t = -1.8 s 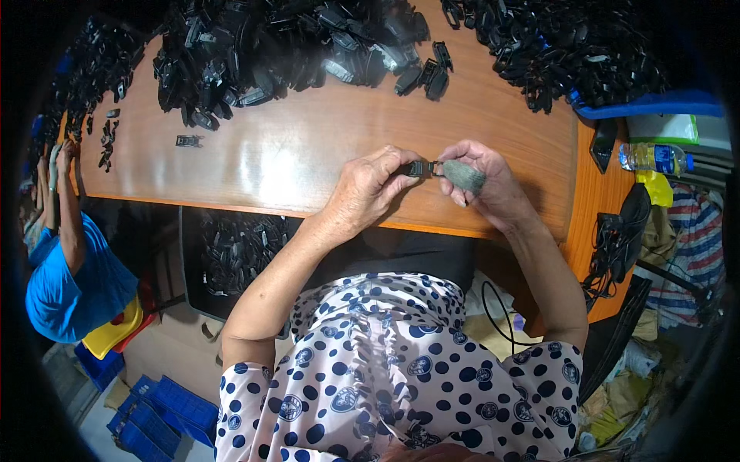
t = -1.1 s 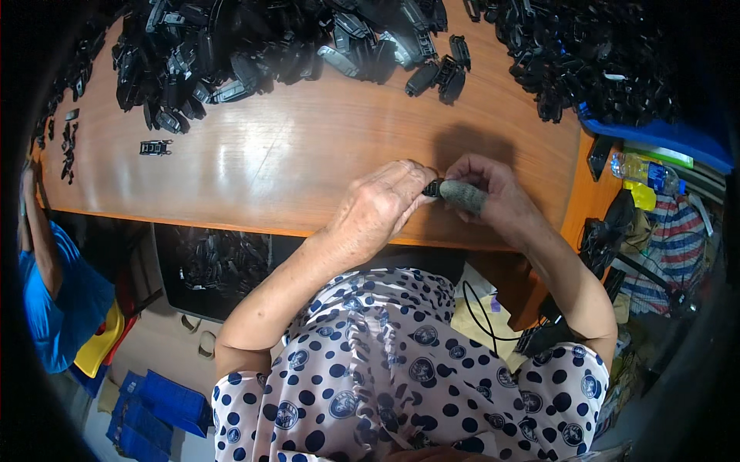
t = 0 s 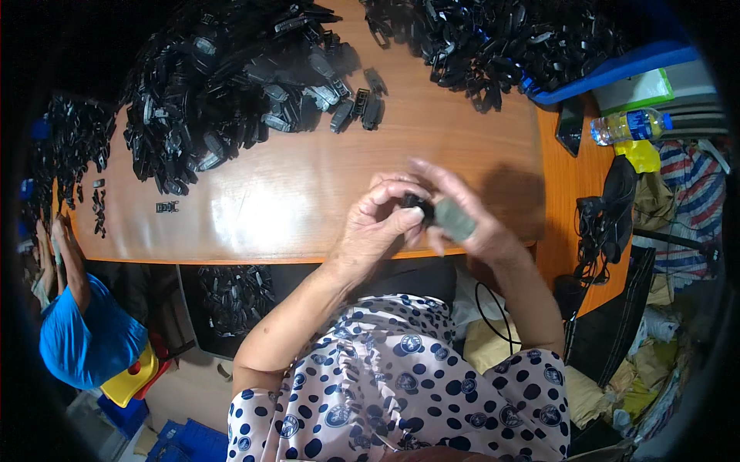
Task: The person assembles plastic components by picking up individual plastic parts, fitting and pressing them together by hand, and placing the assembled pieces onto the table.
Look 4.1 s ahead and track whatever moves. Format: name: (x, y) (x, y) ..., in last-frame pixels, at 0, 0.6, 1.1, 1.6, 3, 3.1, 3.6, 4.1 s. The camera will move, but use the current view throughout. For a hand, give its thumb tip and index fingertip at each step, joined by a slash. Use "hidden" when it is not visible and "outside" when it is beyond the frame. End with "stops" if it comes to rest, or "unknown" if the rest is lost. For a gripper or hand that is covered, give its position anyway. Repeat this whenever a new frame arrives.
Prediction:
black plastic clip body: (416, 207) (433, 182) (438, 182) (343, 171) (337, 212) (334, 217) hidden hidden
black plastic clip body: (342, 115) (342, 115) (342, 115) (342, 115) (366, 206) (363, 210) (363, 213) (370, 215)
left hand: (416, 212)/(422, 199) (431, 198)/(427, 180) (430, 192)/(430, 176) (323, 143)/(340, 142) (375, 224)/(360, 208) (375, 229)/(360, 214) (360, 228)/(360, 209) (368, 224)/(365, 210)
right hand: (427, 207)/(409, 163) (434, 142)/(433, 113) (438, 141)/(442, 115) (471, 91)/(477, 70) (385, 203)/(369, 191) (382, 208)/(367, 198) (386, 205)/(380, 198) (391, 206)/(386, 210)

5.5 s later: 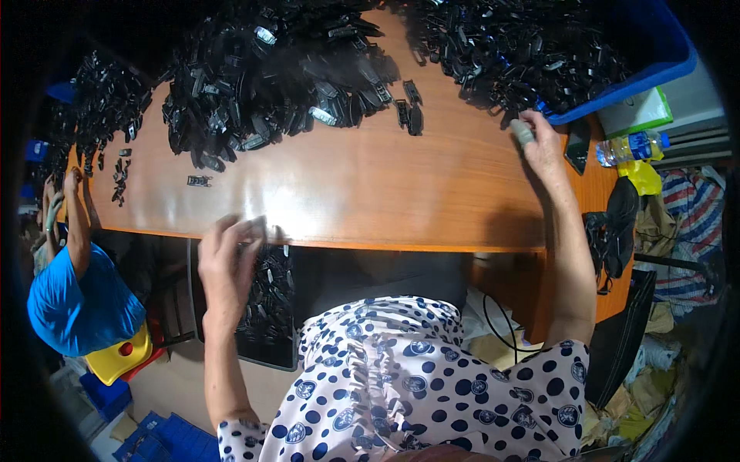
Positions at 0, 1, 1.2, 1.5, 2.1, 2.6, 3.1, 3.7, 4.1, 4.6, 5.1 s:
black plastic clip body: (401, 112) (390, 128) (384, 158) (375, 192) (396, 225) (453, 183) hidden hidden hidden hidden hidden
black plastic loop frame: hidden (484, 132) (429, 155) (390, 192) (434, 198) (464, 203) hidden hidden hidden hidden hidden
black plastic clip body: (415, 120) (415, 120) (415, 120) (415, 120) (415, 120) (415, 120) (415, 120) (415, 129) (387, 174) (399, 198) (436, 196)
black plastic loop frame: hidden hidden hidden hidden hidden hidden hidden (463, 130) (409, 172) (416, 199) (449, 185)
left hand: (253, 244)/(247, 225) (386, 133)/(389, 121) (395, 174)/(389, 142) (377, 204)/(379, 175) (384, 230)/(391, 212) (448, 194)/(452, 177) (413, 141)/(422, 129) (413, 125)/(416, 122) (393, 187)/(398, 157) (396, 211)/(401, 179) (438, 210)/(436, 191)
right hand: (514, 125)/(518, 116) (498, 136)/(494, 124) (450, 158)/(445, 141) (408, 193)/(405, 173) (413, 222)/(422, 209) (465, 183)/(431, 159) (498, 152)/(490, 120) (478, 147)/(462, 117) (440, 187)/(422, 158) (429, 208)/(421, 186) (452, 195)/(442, 185)

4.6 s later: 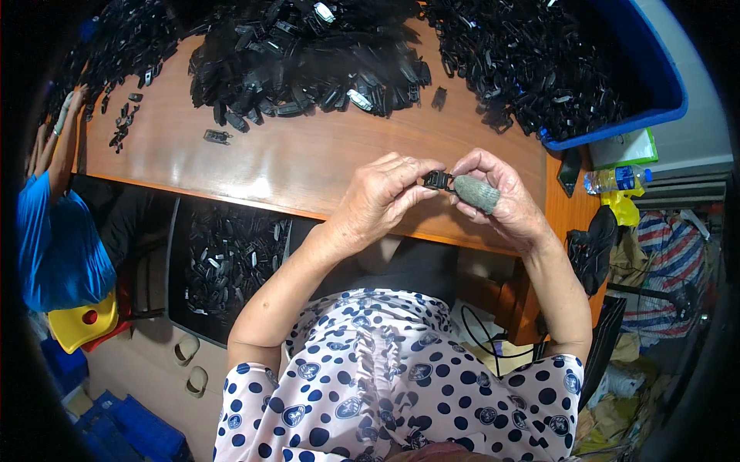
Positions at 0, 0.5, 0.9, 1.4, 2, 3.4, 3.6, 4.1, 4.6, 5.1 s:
black plastic clip body: (436, 180) (457, 189) (486, 155) (487, 159) (476, 176) hidden hidden hidden hidden hidden
black plastic loop frame: (451, 182) (474, 178) (489, 176) hidden hidden hidden hidden hidden hidden hidden
black plastic clip body: (439, 98) (439, 98) (439, 98) (439, 98) (439, 98) (439, 98) (439, 98) (452, 112) (445, 162) (426, 173)
black plastic loop frame: hidden hidden hidden hidden hidden hidden hidden hidden (465, 162) (448, 173)
black plastic loop frame: hidden hidden hidden hidden hidden hidden hidden hidden (457, 155) (435, 154)
left hand: (429, 192)/(439, 164) (457, 201)/(457, 185) (490, 157)/(496, 159) (485, 164)/(485, 153) (467, 188)/(467, 175) (383, 130)/(379, 120) (426, 95)/(412, 91) (442, 119)/(440, 102) (439, 176)/(439, 159) (424, 181)/(424, 167)
right hand: (464, 190)/(454, 174) (472, 189)/(461, 181) (493, 163)/(472, 131) (495, 163)/(478, 139) (480, 153)/(480, 127) (500, 131)/(504, 119) (500, 134)/(503, 122) (502, 130)/(502, 122) (476, 172)/(467, 156) (460, 176)/(455, 165)

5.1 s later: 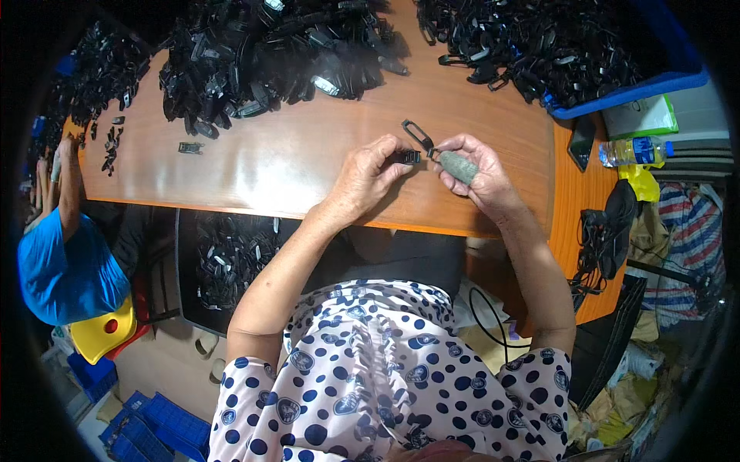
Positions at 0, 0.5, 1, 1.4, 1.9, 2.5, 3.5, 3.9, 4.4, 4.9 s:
black plastic clip body: (407, 157) (412, 161) (416, 165) (415, 166) (336, 122) hidden hidden hidden hidden hidden
black plastic loop frame: (435, 155) (429, 165) (430, 174) (431, 185) hidden hidden hidden hidden hidden hidden
black plastic loop frame: (417, 134) (415, 133) (415, 133) (415, 133) (417, 133) (429, 126) (421, 164) hidden hidden hidden
black plastic clip body: hidden hidden hidden hidden hidden (346, 99) (400, 164) (365, 199) (313, 208) (267, 241)
left hand: (407, 166)/(406, 149) (407, 170)/(410, 158) (413, 173)/(414, 157) (413, 169)/(414, 161) (357, 120)/(365, 119) (349, 107)/(352, 93) (400, 176)/(400, 158) (359, 209)/(358, 188) (311, 219)/(316, 205) (273, 249)/(273, 233)
right hand: (448, 157)/(442, 144) (435, 163)/(430, 159) (433, 163)/(433, 163) (430, 154)/(403, 146) (425, 164)/(420, 134) (440, 153)/(430, 130) (418, 179)/(418, 160) (383, 196)/(382, 195) (299, 224)/(294, 185) (329, 245)/(319, 182)

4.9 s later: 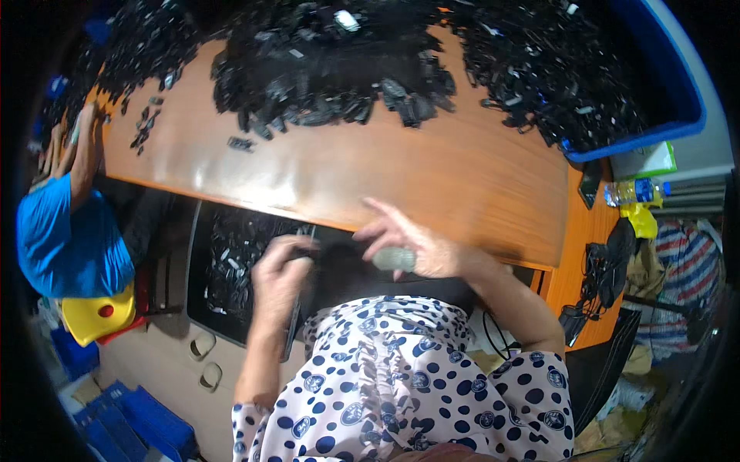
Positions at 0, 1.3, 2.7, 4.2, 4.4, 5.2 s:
black plastic loop frame: hidden (459, 145) (428, 197) hidden hidden hidden
black plastic loop frame: hidden (492, 128) (492, 128) (492, 128) (492, 128) (505, 153)
left hand: (310, 261)/(309, 246) (382, 117)/(394, 107) (407, 209)/(410, 187) (448, 198)/(449, 202) (429, 196)/(437, 204) (401, 119)/(387, 109)
right hand: (381, 258)/(367, 201) (491, 152)/(483, 135) (439, 198)/(435, 181) (434, 189)/(423, 157) (440, 229)/(422, 182) (481, 132)/(480, 121)

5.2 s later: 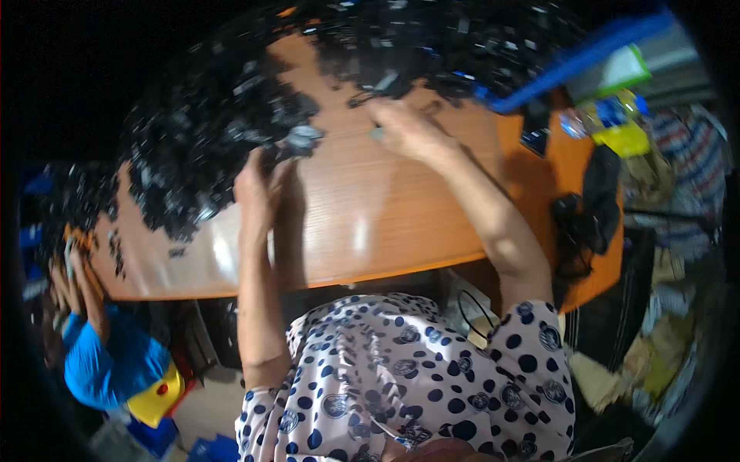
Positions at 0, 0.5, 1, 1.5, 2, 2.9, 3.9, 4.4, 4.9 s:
black plastic clip body: (268, 159) (306, 198) (300, 238) (323, 247) (349, 209) hidden hidden hidden hidden
black plastic loop frame: (397, 154) (410, 173) (296, 243) (322, 237) (351, 231) hidden hidden hidden hidden
black plastic clip body: hidden (312, 145) (312, 145) (312, 145) (312, 145) (316, 175) (332, 255) (363, 204) (371, 172)
black plastic loop frame: (431, 109) (431, 109) (431, 109) (431, 109) (431, 109) (374, 149) (377, 196) (378, 222) hidden
left hand: (286, 162)/(271, 158) (315, 212)/(308, 189) (303, 247)/(297, 230) (323, 260)/(314, 244) (347, 220)/(357, 203) (316, 190)/(309, 169) (326, 269)/(318, 257) (358, 214)/(354, 202) (369, 185)/(367, 173)
right hand: (379, 127)/(375, 115) (407, 175)/(407, 169) (311, 232)/(318, 221) (340, 239)/(343, 231) (355, 220)/(334, 184) (381, 161)/(377, 146) (351, 254)/(355, 246) (365, 206)/(348, 190) (378, 177)/(355, 160)

